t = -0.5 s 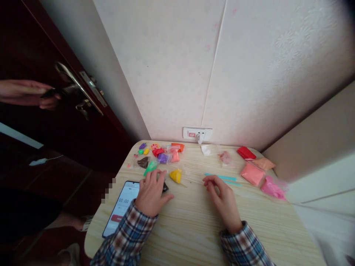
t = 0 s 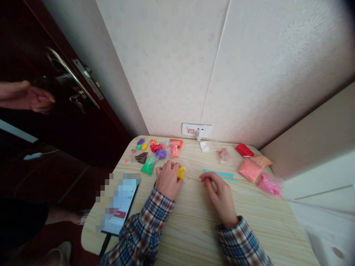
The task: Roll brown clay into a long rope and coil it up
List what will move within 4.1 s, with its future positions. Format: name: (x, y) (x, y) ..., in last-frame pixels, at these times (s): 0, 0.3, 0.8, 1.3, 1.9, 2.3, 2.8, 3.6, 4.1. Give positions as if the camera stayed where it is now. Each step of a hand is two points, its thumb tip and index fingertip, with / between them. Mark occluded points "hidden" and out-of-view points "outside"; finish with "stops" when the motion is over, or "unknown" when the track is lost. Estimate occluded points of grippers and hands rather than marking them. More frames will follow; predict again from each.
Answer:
yellow clay in clear plastic bag: (181, 172) (196, 173) (201, 171) (203, 175) (195, 174) (196, 181) (193, 185) (192, 178) (192, 171)
left hand: (180, 178)/(182, 167) (196, 178)/(196, 168) (200, 175)/(199, 167) (201, 182)/(203, 172) (190, 176)/(200, 171) (197, 184)/(202, 174) (196, 180)/(197, 177) (197, 187)/(197, 175) (195, 179)/(194, 168)
right hand: (206, 180)/(200, 180) (211, 178)/(206, 179) (219, 174)/(212, 170) (217, 174)/(211, 170) (206, 177)/(205, 170) (204, 179)/(205, 178) (202, 182)/(201, 180) (208, 181)/(206, 184) (208, 177)/(203, 174)

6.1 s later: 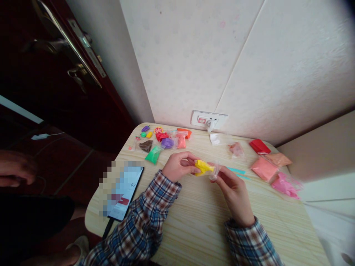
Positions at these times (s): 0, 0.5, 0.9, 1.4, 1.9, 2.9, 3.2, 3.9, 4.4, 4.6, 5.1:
yellow clay in clear plastic bag: (204, 167) (205, 171) (205, 171) (207, 172) (208, 172) (204, 174) (204, 172) (206, 173) (207, 171) (207, 171) (206, 174)
left hand: (203, 173)/(199, 163) (205, 179)/(196, 168) (201, 175)/(199, 169) (203, 176)/(200, 169) (206, 176)/(202, 169) (199, 170)/(198, 173) (192, 167)/(193, 172) (193, 170)/(197, 174) (194, 169)/(200, 171) (193, 169)/(201, 167) (194, 175)/(213, 164)
right hand: (211, 176)/(207, 167) (211, 178)/(207, 170) (209, 178)/(208, 173) (212, 178)/(210, 173) (213, 178)/(210, 173) (209, 177)/(208, 176) (214, 174)/(213, 176) (214, 173)/(213, 168) (214, 172)/(216, 171) stops

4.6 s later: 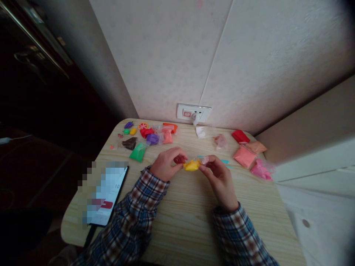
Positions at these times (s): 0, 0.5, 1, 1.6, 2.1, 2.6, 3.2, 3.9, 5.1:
yellow clay in clear plastic bag: (192, 165) (192, 168) (192, 170) (192, 169) (195, 163) (194, 165) (186, 155) stops
left hand: (179, 164)/(187, 161) (181, 170)/(199, 157) (185, 172)/(200, 159) (190, 173)/(191, 165) (188, 165)/(192, 157) (184, 154)/(185, 150) (184, 153)/(190, 149) (186, 158)/(191, 152) (183, 158)/(189, 151)
right hand: (200, 166)/(202, 165) (199, 167)/(200, 166) (198, 167)/(196, 167) (198, 171)/(198, 163) (199, 168)/(205, 163) (199, 167)/(201, 158) (181, 178)/(177, 167) (188, 169)/(184, 174) (202, 167)/(195, 169)

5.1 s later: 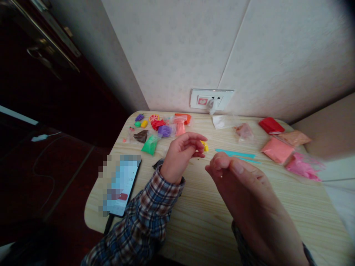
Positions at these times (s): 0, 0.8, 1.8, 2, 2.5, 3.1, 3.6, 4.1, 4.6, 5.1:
yellow clay in clear plastic bag: (205, 146) (205, 146) (205, 146) (205, 146) (205, 146) (206, 144) (209, 141) (209, 140) (213, 138) (216, 138)
left hand: (200, 150)/(207, 141) (199, 149)/(205, 141) (189, 146)/(199, 139) (191, 150)/(199, 138) (193, 148)/(198, 137) (195, 152)/(204, 137) (201, 148)/(203, 139) (199, 141)/(202, 139) (205, 149)/(209, 136) (206, 144)/(201, 134)

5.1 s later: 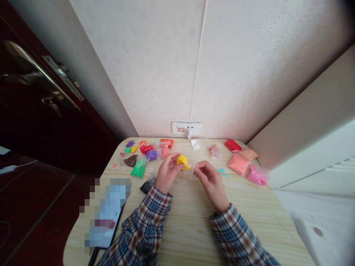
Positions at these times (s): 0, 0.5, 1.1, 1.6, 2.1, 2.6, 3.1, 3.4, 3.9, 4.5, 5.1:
yellow clay in clear plastic bag: (184, 162) (184, 164) (180, 159) (183, 162) (182, 165) (183, 165) (185, 166) (176, 157) (187, 170) (184, 168) (183, 166)
teal plastic clay knife: (220, 171) (220, 171) (220, 171) (204, 175) (206, 168) (203, 173) (201, 174) (206, 168) (204, 175) (221, 180) (221, 180)
left hand: (185, 165)/(181, 157) (183, 165)/(179, 153) (177, 162)/(179, 150) (186, 172)/(182, 154) (187, 172)/(181, 160) (186, 172)/(184, 159) (187, 172)/(185, 158) (176, 162)/(174, 156) (183, 165)/(190, 164) (182, 165)/(183, 160) (182, 164)/(179, 159)
right hand: (195, 169)/(195, 172) (200, 169)/(199, 173) (212, 169)/(209, 166) (206, 172)/(206, 173) (210, 169)/(214, 173) (205, 172)/(210, 178) (204, 172)/(209, 178) (208, 168)/(211, 174) (197, 177)/(196, 171) (189, 178)/(189, 177) (190, 179)/(190, 178)

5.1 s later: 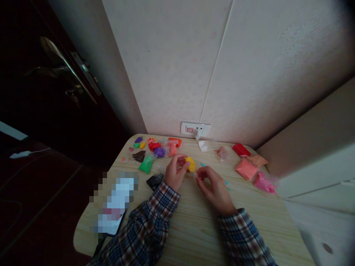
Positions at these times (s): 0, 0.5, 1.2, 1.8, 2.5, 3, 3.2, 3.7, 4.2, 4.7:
yellow clay in clear plastic bag: (191, 165) (199, 162) (201, 160) (195, 159) (195, 160) (198, 162) (197, 162) (200, 165) (201, 165) (195, 167)
left hand: (190, 163)/(186, 158) (200, 175)/(194, 162) (196, 170)/(198, 163) (193, 167)/(193, 165) (191, 170)/(191, 168) (192, 168)/(191, 166) (193, 170)/(191, 163) (197, 172)/(196, 166) (197, 174)/(196, 167) (193, 168)/(190, 165)
right hand: (197, 178)/(197, 177) (200, 174)/(198, 173) (203, 172)/(201, 172) (199, 171)/(199, 171) (202, 170)/(202, 170) (199, 171)/(199, 170) (199, 172)/(199, 171) (202, 171)/(202, 171) stops

